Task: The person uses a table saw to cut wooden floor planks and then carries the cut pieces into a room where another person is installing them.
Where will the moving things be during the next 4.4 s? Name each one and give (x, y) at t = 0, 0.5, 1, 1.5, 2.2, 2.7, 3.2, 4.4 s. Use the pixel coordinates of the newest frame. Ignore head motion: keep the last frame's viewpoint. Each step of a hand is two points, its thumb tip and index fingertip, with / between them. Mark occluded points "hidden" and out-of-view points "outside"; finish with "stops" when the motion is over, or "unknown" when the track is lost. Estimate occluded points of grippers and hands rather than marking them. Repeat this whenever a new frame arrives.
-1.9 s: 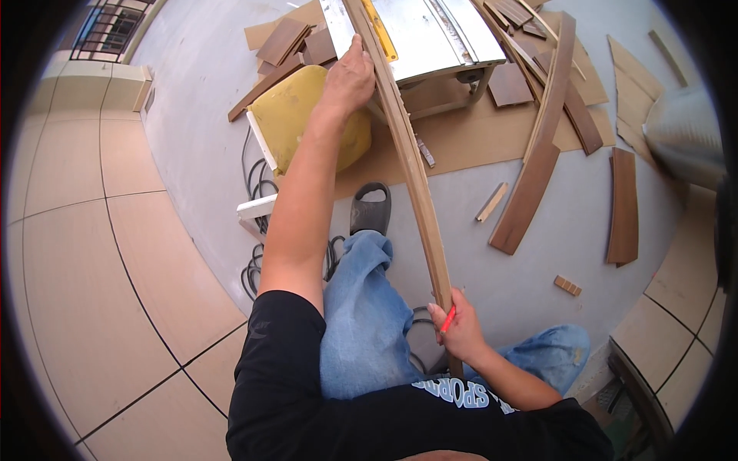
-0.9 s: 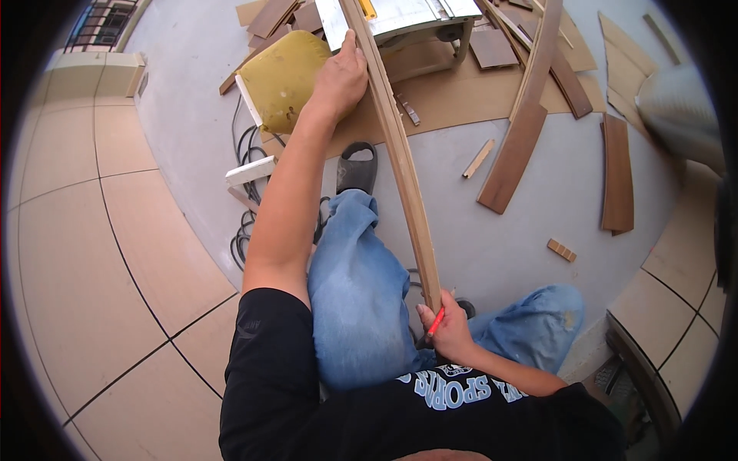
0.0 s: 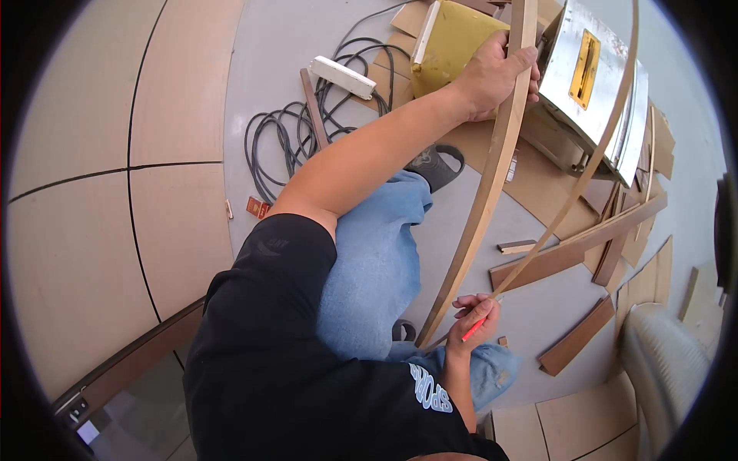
cut wooden floor plank strips: (499, 161) (276, 64) (300, 120) (282, 142) (320, 14) hidden outside outside
thin wooden offcut strip: (592, 167) (607, 208) (607, 208) (607, 208) (607, 208) (607, 208) (607, 208) hidden
red pencil: (474, 328) (542, 360) (667, 253) (629, 47) (526, 354) (448, 422) hidden hidden
left hand: (532, 47)/(530, 53) outside (317, 129)/(298, 130) (296, 147)/(288, 147) (334, 18)/(331, 16) unknown
right hand: (490, 301)/(480, 298) (541, 347)/(547, 350) (667, 223)/(667, 216) (618, 37)/(622, 55) (532, 332)/(541, 338) (460, 417)/(455, 421) outside/(324, 456) outside

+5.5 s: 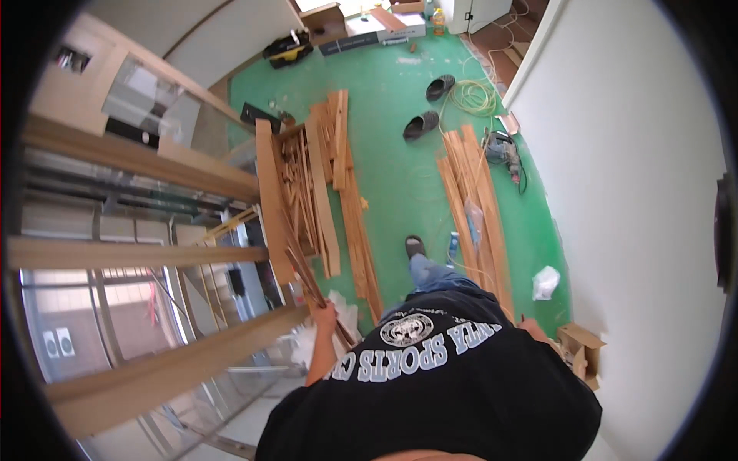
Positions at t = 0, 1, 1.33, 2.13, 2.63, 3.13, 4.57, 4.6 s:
cut wooden floor plank strips: (319, 300) (335, 46) (376, 10) outside outside outside outside outside
red pencil: (522, 319) (478, 40) outside hidden hidden (600, 33) hidden hidden
left hand: (334, 299)/(333, 297) (335, 51)/(336, 53) (373, 11)/(375, 12) outside outside outside outside outside
right hand: (517, 320)/(520, 318) (478, 91)/(478, 96) outside (507, 23)/(507, 30) (545, 45)/(543, 47) (599, 32)/(598, 34) unknown

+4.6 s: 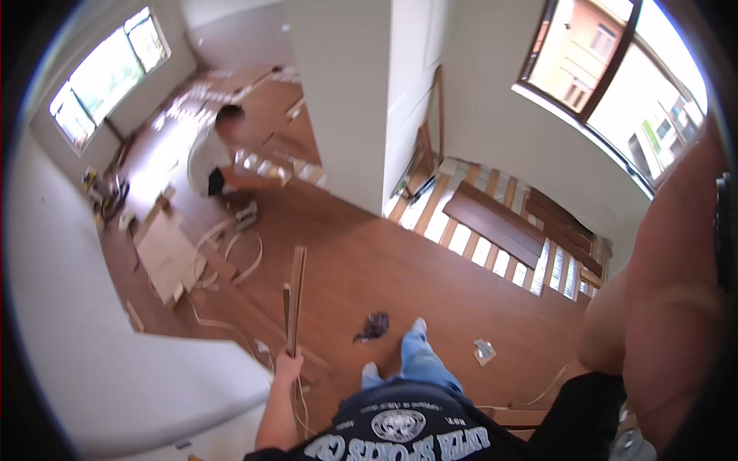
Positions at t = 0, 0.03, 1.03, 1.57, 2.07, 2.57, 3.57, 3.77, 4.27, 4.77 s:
cut wooden floor plank strips: (292, 343) (296, 347) (242, 299) (241, 234) (235, 176) (238, 173) (209, 214) (219, 225) (219, 227) (225, 215)
red pencil: hidden hidden hidden (337, 178) (241, 177) (256, 178) hidden hidden hidden hidden
pale yellow glue bottle: (284, 176) (284, 176) (284, 176) (284, 176) (284, 176) (284, 176) (284, 176) (284, 176) (273, 198) (310, 223)
left hand: (303, 361)/(301, 364) (304, 355)/(302, 356) (251, 297)/(252, 299) (250, 240)/(249, 240) (237, 172)/(237, 175) (240, 172)/(239, 176) (207, 213)/(205, 217) (216, 222)/(217, 228) (216, 224)/(217, 230) (222, 218)/(222, 221)
right hand: (648, 361)/(707, 327) (634, 319)/(686, 277) (442, 270)/(444, 272) (339, 182)/(342, 183) (240, 180)/(242, 183) (253, 177)/(254, 182) (299, 201)/(300, 204) (285, 181)/(294, 190) (276, 195)/(273, 199) (302, 221)/(311, 228)

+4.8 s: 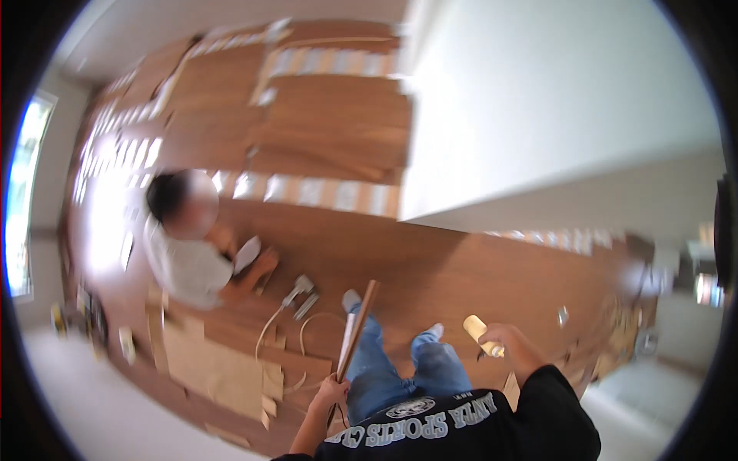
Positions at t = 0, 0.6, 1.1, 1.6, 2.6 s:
cut wooden floor plank strips: (343, 371) (500, 342) (578, 293) (621, 278) (661, 261)
pale yellow glue bottle: (482, 334) (520, 401) (573, 380) (609, 359) (649, 319)
left hand: (350, 382)/(347, 380) (491, 356)/(490, 346) (577, 301)/(574, 292) (622, 284)/(617, 279) (663, 265)/(659, 262)
right hand: (477, 341)/(481, 337) (509, 401)/(506, 401) (562, 399)/(554, 403) (605, 359)/(599, 363) (647, 321)/(643, 324)

